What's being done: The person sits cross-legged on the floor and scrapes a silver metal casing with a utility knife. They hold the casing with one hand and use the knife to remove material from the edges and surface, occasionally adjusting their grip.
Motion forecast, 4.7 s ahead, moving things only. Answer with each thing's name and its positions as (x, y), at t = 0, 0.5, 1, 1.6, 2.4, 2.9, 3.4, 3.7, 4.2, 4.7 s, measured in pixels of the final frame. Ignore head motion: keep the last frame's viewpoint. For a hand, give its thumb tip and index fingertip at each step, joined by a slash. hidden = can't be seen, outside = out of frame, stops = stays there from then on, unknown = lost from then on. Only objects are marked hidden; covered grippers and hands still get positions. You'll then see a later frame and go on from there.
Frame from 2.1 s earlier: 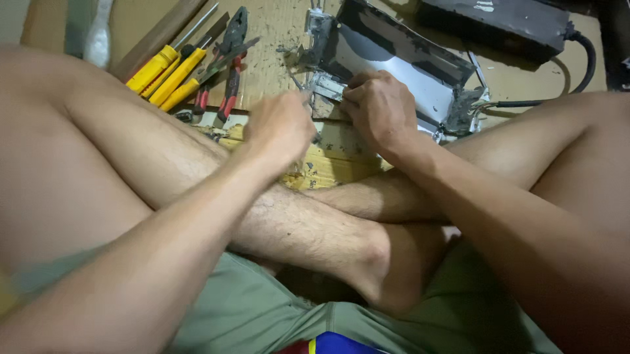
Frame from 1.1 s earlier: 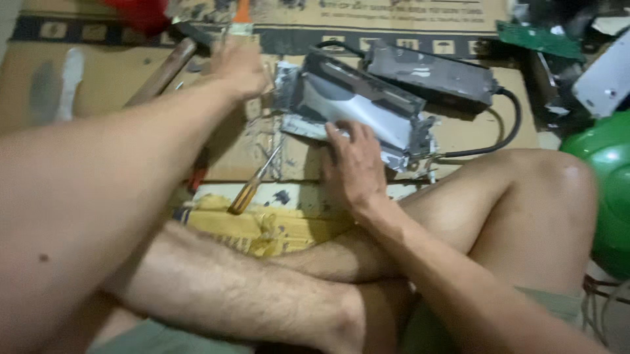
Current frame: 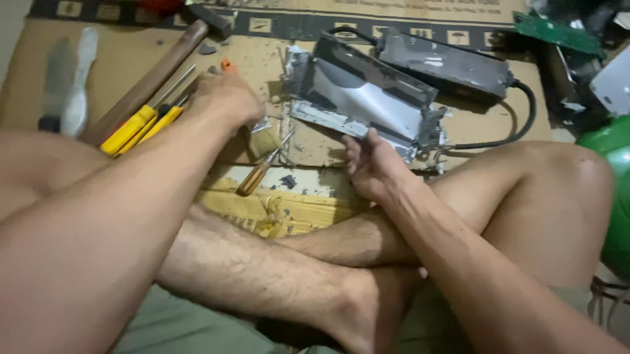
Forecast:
silver metal casing: (364, 100) (353, 108) (366, 104) (371, 97) (371, 96) (371, 94) (368, 95) (366, 103) stops
orange-handled paintbrush: (246, 106) (264, 90) (321, 108) (274, 104) (271, 101) (240, 104) (212, 104) (228, 120) (228, 120) (228, 112)
yellow utility knife with long blade: (168, 195) (168, 195) (168, 195) (168, 195) (168, 195) (168, 195) (168, 195) (168, 195) (168, 195) (191, 212)
left hand: (247, 123)/(223, 93) (272, 85)/(237, 94) (338, 107)/(339, 114) (275, 103)/(289, 96) (272, 101)/(282, 105) (248, 100)/(261, 110) (263, 114)/(245, 93) (260, 176)/(267, 167) (193, 154)/(190, 152) (191, 158)/(185, 157)
right hand: (372, 129)/(346, 137) (361, 140)/(355, 135) (349, 142)/(338, 123) (380, 128)/(366, 126) (377, 130)/(366, 123) (381, 127)/(366, 127) (379, 130)/(364, 123) (375, 130)/(352, 134) (337, 135)/(332, 149) (335, 149)/(330, 129)

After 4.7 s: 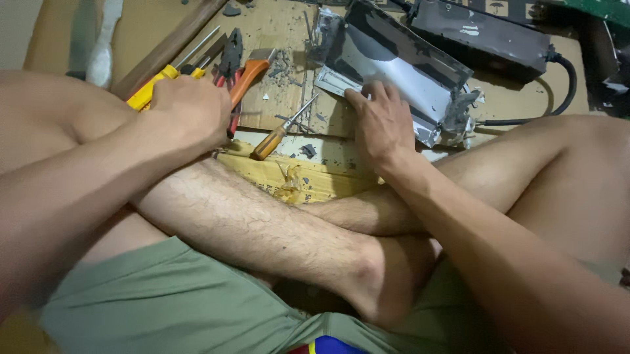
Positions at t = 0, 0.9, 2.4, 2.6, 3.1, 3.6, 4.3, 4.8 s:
silver metal casing: (394, 73) (386, 82) stops
orange-handled paintbrush: (250, 73) (202, 38) stops
yellow utility knife with long blade: (219, 148) (247, 102) (252, 113) (249, 111) (250, 110) (260, 106) (251, 94) (269, 106)
left hand: (211, 119)/(205, 119) (287, 101)/(279, 103) (288, 109)/(281, 115) (285, 105)/(270, 120) (294, 101)/(273, 117) (299, 106)/(291, 117) (284, 104)/(282, 107) (302, 100)/(294, 116)
right hand: (356, 118)/(353, 98) (347, 116)/(340, 99) (345, 111)/(338, 100) (345, 114)/(340, 105) (341, 117)/(341, 105) (345, 115)/(342, 107) (344, 117)/(342, 105) (347, 117)/(342, 117)

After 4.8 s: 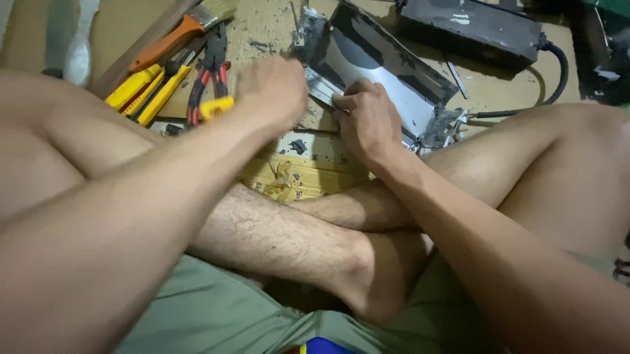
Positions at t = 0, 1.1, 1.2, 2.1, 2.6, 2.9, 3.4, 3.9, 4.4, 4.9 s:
yellow utility knife with long blade: (254, 98) (247, 39) (257, 37) (256, 37) (281, 13) (281, 15) (293, 47) (269, 65) (272, 69) (276, 66)
left hand: (290, 93)/(283, 109) (293, 56)/(276, 48) (295, 47)/(279, 53) (283, 57)/(267, 63) (327, 63)/(307, 51) (313, 52)/(293, 52) (337, 64)/(315, 64) (310, 77)/(301, 85) (308, 74)/(295, 81) (315, 78)/(295, 79)
right hand: (337, 110)/(332, 110) (341, 113)/(339, 116) (343, 108)/(335, 115) (353, 114)/(350, 125) (354, 116)/(349, 123) (353, 114)/(345, 120) (357, 115)/(350, 127) (353, 116)/(345, 118) (350, 116)/(342, 116) (354, 119)/(349, 120)

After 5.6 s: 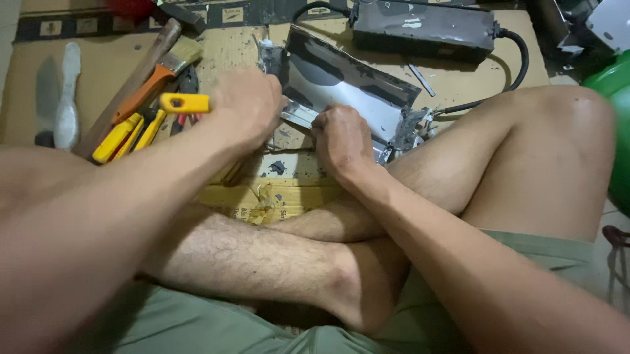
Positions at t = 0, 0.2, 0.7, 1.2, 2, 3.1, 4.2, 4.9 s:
yellow utility knife with long blade: (228, 104) (236, 105) (231, 129) (224, 135) (225, 146) (217, 118) (249, 100) (226, 122)
left hand: (276, 105)/(257, 107) (277, 106)/(268, 112) (274, 121)/(257, 132) (249, 121)/(242, 127) (253, 136)/(246, 144) (245, 114)/(239, 123) (290, 103)/(277, 104) (265, 117)/(254, 130)
right hand: (319, 130)/(311, 136) (319, 130)/(312, 133) (319, 132)/(312, 133) (319, 131)/(312, 130) (312, 130)/(307, 126) (307, 127)/(308, 131) (317, 131)/(315, 136) (316, 132)/(327, 130)

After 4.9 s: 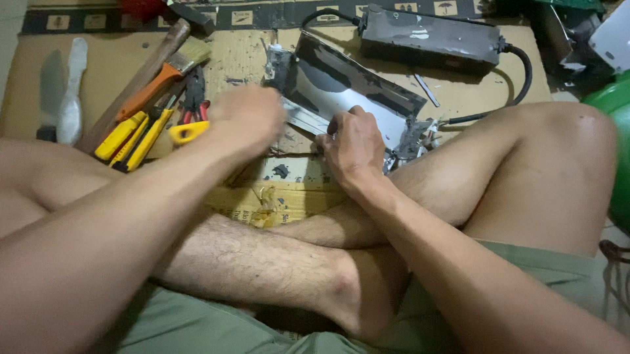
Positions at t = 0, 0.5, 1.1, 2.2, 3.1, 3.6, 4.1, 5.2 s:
silver metal casing: (346, 100) (343, 99) (341, 100) (315, 95) (315, 93) stops
yellow utility knife with long blade: (232, 123) (230, 152) (239, 158) (236, 155) (235, 159) (247, 155) (241, 154) (251, 160)
left hand: (272, 119)/(260, 132) (270, 132)/(262, 154) (277, 133)/(272, 156) (284, 134)/(265, 160) (283, 147)/(268, 158) (285, 139)/(272, 155) (288, 137)/(274, 154) (291, 147)/(279, 159)
right hand: (321, 137)/(332, 135) (322, 139)/(330, 136) (335, 142)/(336, 130) (329, 123)/(361, 84) (331, 116)/(363, 86) (330, 124)/(362, 86) (333, 121)/(369, 85) (330, 120)/(364, 83)

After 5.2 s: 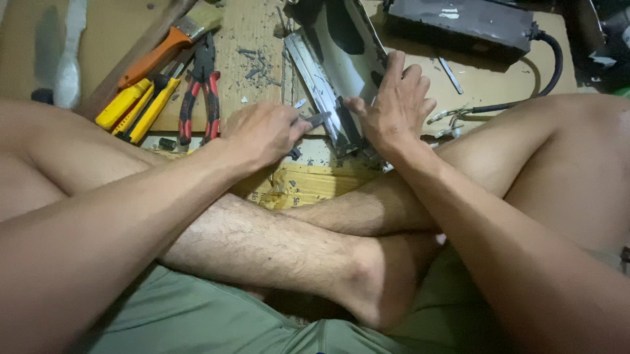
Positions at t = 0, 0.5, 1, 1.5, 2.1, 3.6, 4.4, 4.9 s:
yellow utility knife with long blade: (264, 138) (254, 125) (266, 146) (265, 143) (251, 142) (250, 139) (248, 133) (245, 132)
left hand: (308, 127)/(293, 139) (303, 107)/(283, 128) (318, 135)/(306, 163) (317, 139)/(296, 149) (305, 129)/(281, 140) (303, 127)/(289, 144) (301, 121)/(286, 130) (298, 118)/(275, 131)

